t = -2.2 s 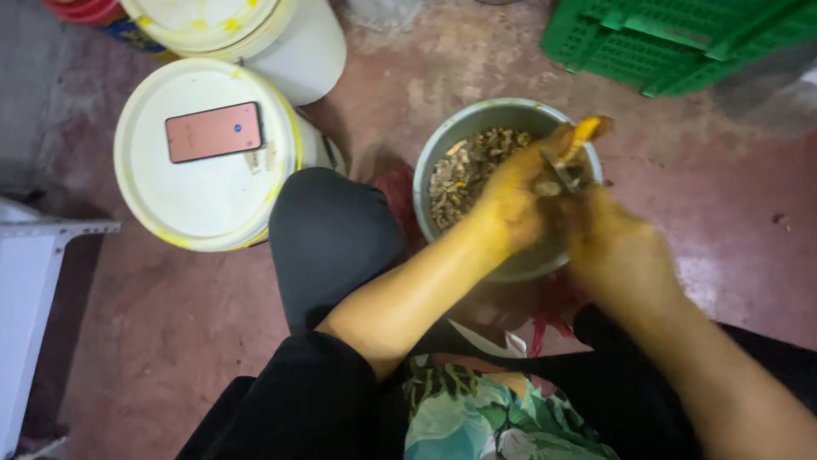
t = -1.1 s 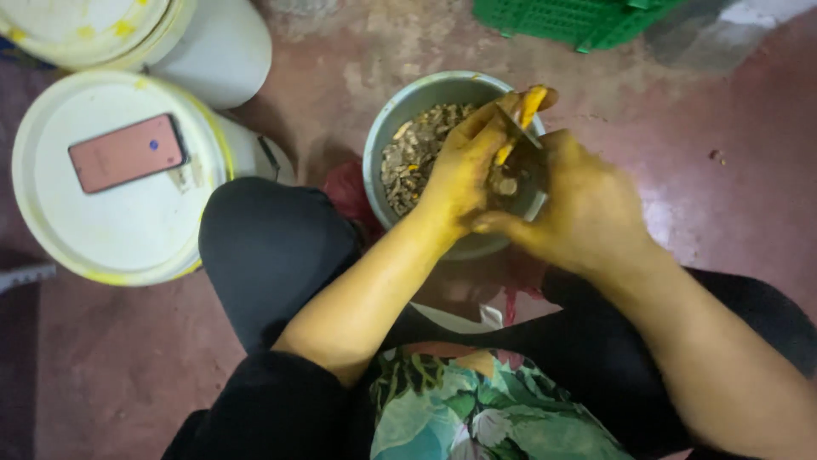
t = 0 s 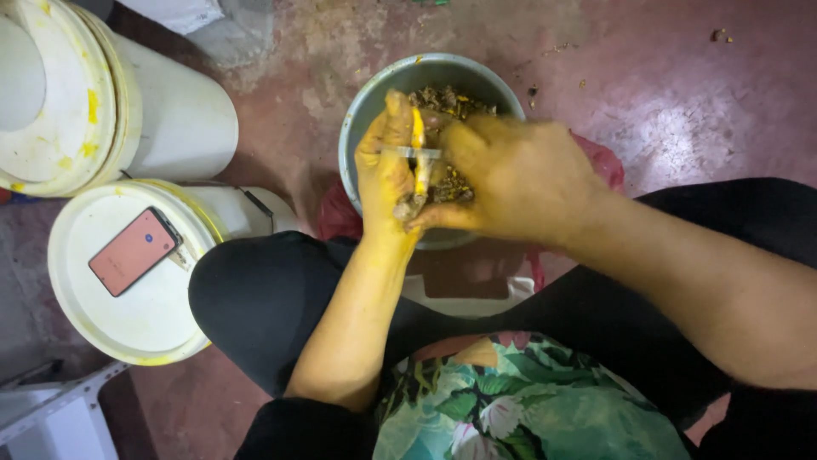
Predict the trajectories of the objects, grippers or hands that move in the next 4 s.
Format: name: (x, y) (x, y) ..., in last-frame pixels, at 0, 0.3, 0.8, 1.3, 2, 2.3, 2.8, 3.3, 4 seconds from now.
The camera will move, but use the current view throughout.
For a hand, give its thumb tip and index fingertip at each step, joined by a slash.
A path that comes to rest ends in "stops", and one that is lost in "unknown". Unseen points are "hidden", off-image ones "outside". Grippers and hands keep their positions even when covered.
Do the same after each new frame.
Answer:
small knife with wooden handle: (421, 153) (420, 140) (413, 188) (414, 145) (406, 189) (410, 178) (436, 171) (431, 155) (429, 198)
left hand: (393, 98)/(426, 124) (388, 97)/(425, 126) (383, 99)/(418, 140) (385, 102)/(416, 122) (388, 107)/(399, 119) (394, 111)/(402, 123) (382, 101)/(431, 112) stops
right hand: (415, 229)/(467, 154) (408, 226)/(456, 132) (410, 220)/(456, 184) (414, 226)/(462, 148) (408, 224)/(447, 182) (417, 227)/(449, 173) (418, 233)/(454, 168) (425, 224)/(466, 143) (417, 242)/(475, 186)

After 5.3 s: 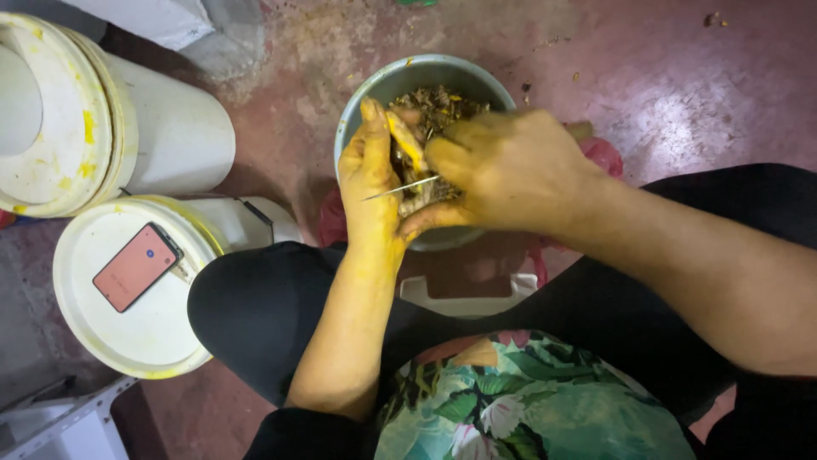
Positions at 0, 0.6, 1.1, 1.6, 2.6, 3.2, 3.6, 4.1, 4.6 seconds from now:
turmeric root: (411, 153) (406, 155) (418, 151) (413, 151) (404, 144) (399, 141) (411, 133) (410, 127) (406, 127)
small knife with wooden handle: (414, 184) (413, 206) (420, 139) (412, 154) (437, 149) (410, 167) (404, 134) (403, 157) (401, 158)
left hand: (371, 108)/(413, 121) (358, 113)/(405, 118) (381, 109)/(424, 92) (384, 113)/(417, 102) (371, 108)/(408, 94) (370, 107)/(403, 82) (386, 134)/(390, 161) (391, 120)/(399, 94) (388, 118)/(398, 104)
right hand: (409, 243)/(460, 169) (407, 233)/(461, 185) (422, 240)/(468, 129) (416, 230)/(451, 144) (435, 175)/(454, 138) (429, 181)/(404, 101) (426, 147)/(406, 71) (425, 170)/(413, 80) (424, 174)/(414, 83)

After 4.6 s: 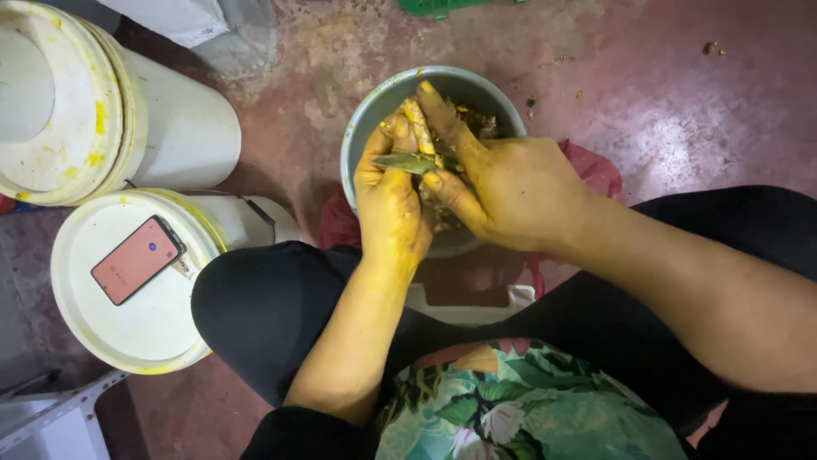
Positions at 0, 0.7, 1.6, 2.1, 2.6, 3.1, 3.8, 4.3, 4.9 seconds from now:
turmeric root: (420, 134) (435, 133) (450, 156) (442, 127) (446, 144) (456, 168) (425, 124) (469, 141) (447, 112)
small knife with wooden handle: (414, 164) (420, 153) (453, 58) (433, 149) (432, 131) (430, 105) (443, 142) (516, 71) (447, 143)
left hand: (404, 125)/(413, 112) (433, 148)/(431, 121) (431, 141)/(434, 126) (456, 174)/(429, 94) (455, 192)/(454, 125) (471, 191)/(473, 130) (428, 160)/(421, 99) (463, 161)/(454, 112) (454, 160)/(464, 147)
right hand: (435, 180)/(430, 92) (438, 171)/(433, 84) (478, 81)/(467, 137) (449, 165)/(447, 69) (454, 148)/(448, 58) (446, 123)/(453, 91) (467, 166)/(466, 119) (473, 116)/(478, 108) (465, 158)/(460, 58)

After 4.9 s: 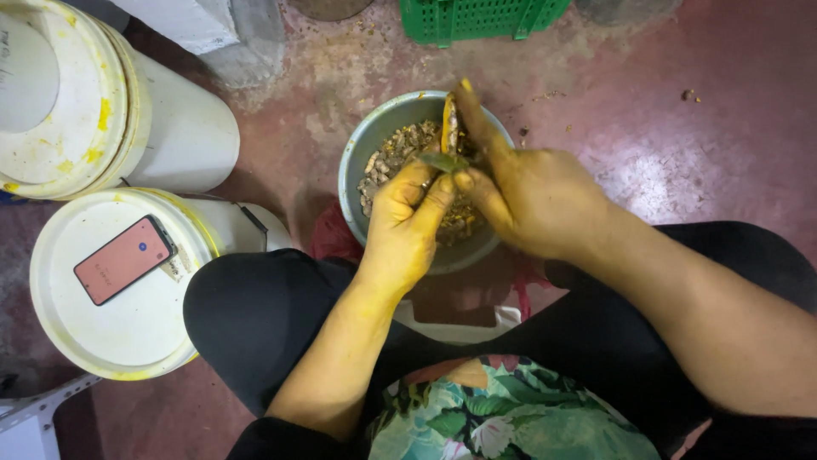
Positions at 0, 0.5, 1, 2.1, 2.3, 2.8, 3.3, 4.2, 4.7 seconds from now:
turmeric root: (449, 133) (457, 132) (466, 131) (471, 153) (471, 158) (476, 155) (466, 152) (469, 174) (412, 198)
small knife with wooden handle: (447, 162) (441, 144) (446, 145) (460, 128) (466, 103) (467, 98) (474, 102) (515, 109) (462, 173)
left hand: (454, 178)/(463, 167) (457, 179)/(469, 162) (465, 179)/(476, 157) (471, 191)/(470, 149) (471, 189)/(476, 153) (466, 196)/(470, 146) (455, 198)/(458, 156) (447, 179)/(464, 154) (398, 148)/(412, 124)
right hand: (463, 177)/(464, 85) (459, 157)/(463, 64) (456, 161)/(469, 75) (473, 144)/(471, 116) (480, 122)/(478, 142) (478, 118)/(489, 140) (483, 121)/(488, 120) (483, 158)/(482, 145) (462, 205)/(462, 168)

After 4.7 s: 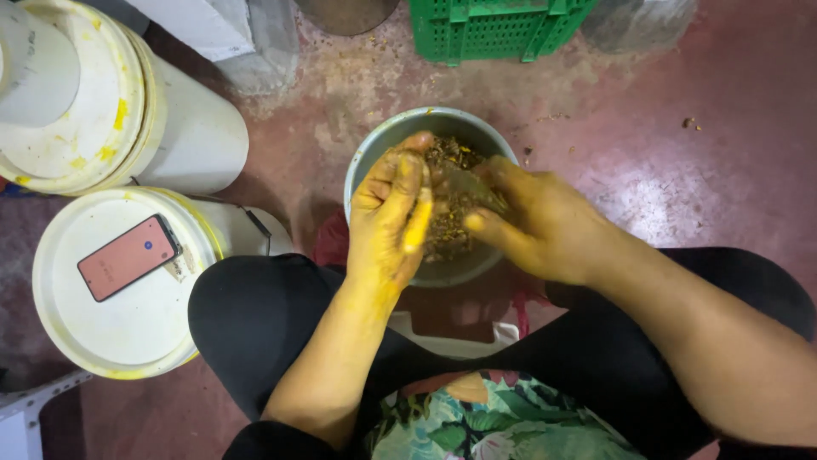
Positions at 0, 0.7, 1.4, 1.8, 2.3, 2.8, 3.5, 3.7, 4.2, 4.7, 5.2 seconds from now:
turmeric root: (420, 211) (430, 208) (443, 208) (445, 221) (441, 227) (443, 240) (444, 243) (440, 240) (452, 195) (431, 204) (441, 200)
small knife with wooden handle: (470, 189) (445, 210) (442, 201) (445, 197) (452, 221) (450, 197) (449, 202) (447, 213) (464, 163) (460, 169) (446, 174)
left hand: (410, 161)/(424, 140) (419, 166)/(451, 151) (441, 178)/(459, 151) (450, 202)/(463, 203) (443, 206)/(463, 199) (454, 220)/(477, 226) (454, 218)/(478, 225) (449, 220)/(468, 210) (452, 204)/(465, 183) (421, 187)/(445, 174) (458, 216)/(439, 154)
right hand: (469, 220)/(470, 184) (461, 228)/(480, 220) (461, 223)/(481, 205) (465, 215)/(488, 194) (473, 235)/(456, 143) (470, 211)/(446, 167) (472, 218)/(448, 172) (467, 231)/(439, 167) (486, 184)/(462, 135) (475, 189)/(451, 133) (463, 193)/(475, 114)

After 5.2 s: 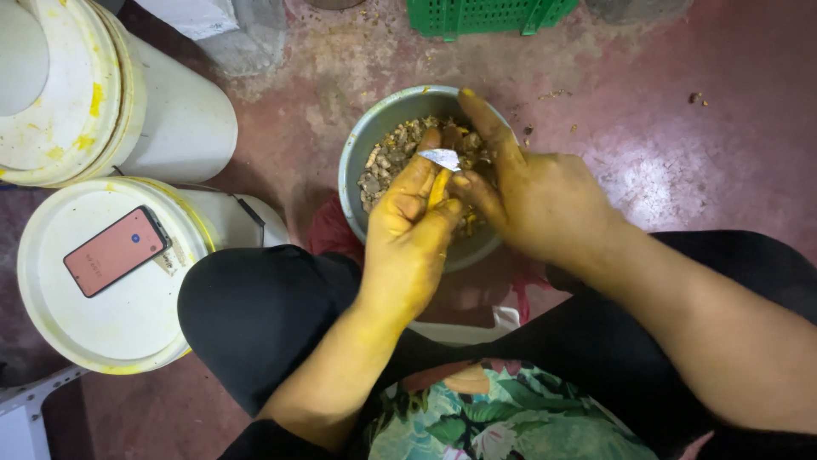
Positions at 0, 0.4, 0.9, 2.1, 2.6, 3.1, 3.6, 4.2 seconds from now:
turmeric root: (439, 188) (452, 185) (466, 192) (461, 195) (460, 185) (459, 176) hidden hidden
small knife with wooden handle: (444, 160) (462, 142) (463, 156) (454, 170) (460, 201) (454, 193) (440, 181) (449, 186)
left hand: (457, 204)/(436, 138) (456, 190)/(450, 208) (472, 195)/(467, 223) (455, 208)/(467, 197) (458, 232)/(462, 239) (435, 194)/(452, 185) (438, 218)/(440, 215) (448, 229)/(464, 196)
right hand: (463, 180)/(475, 94) (482, 166)/(473, 108) (482, 178)/(488, 108) (472, 194)/(497, 169) (487, 216)/(492, 222) (467, 210)/(443, 142) (451, 200)/(445, 171) (473, 202)/(487, 176)

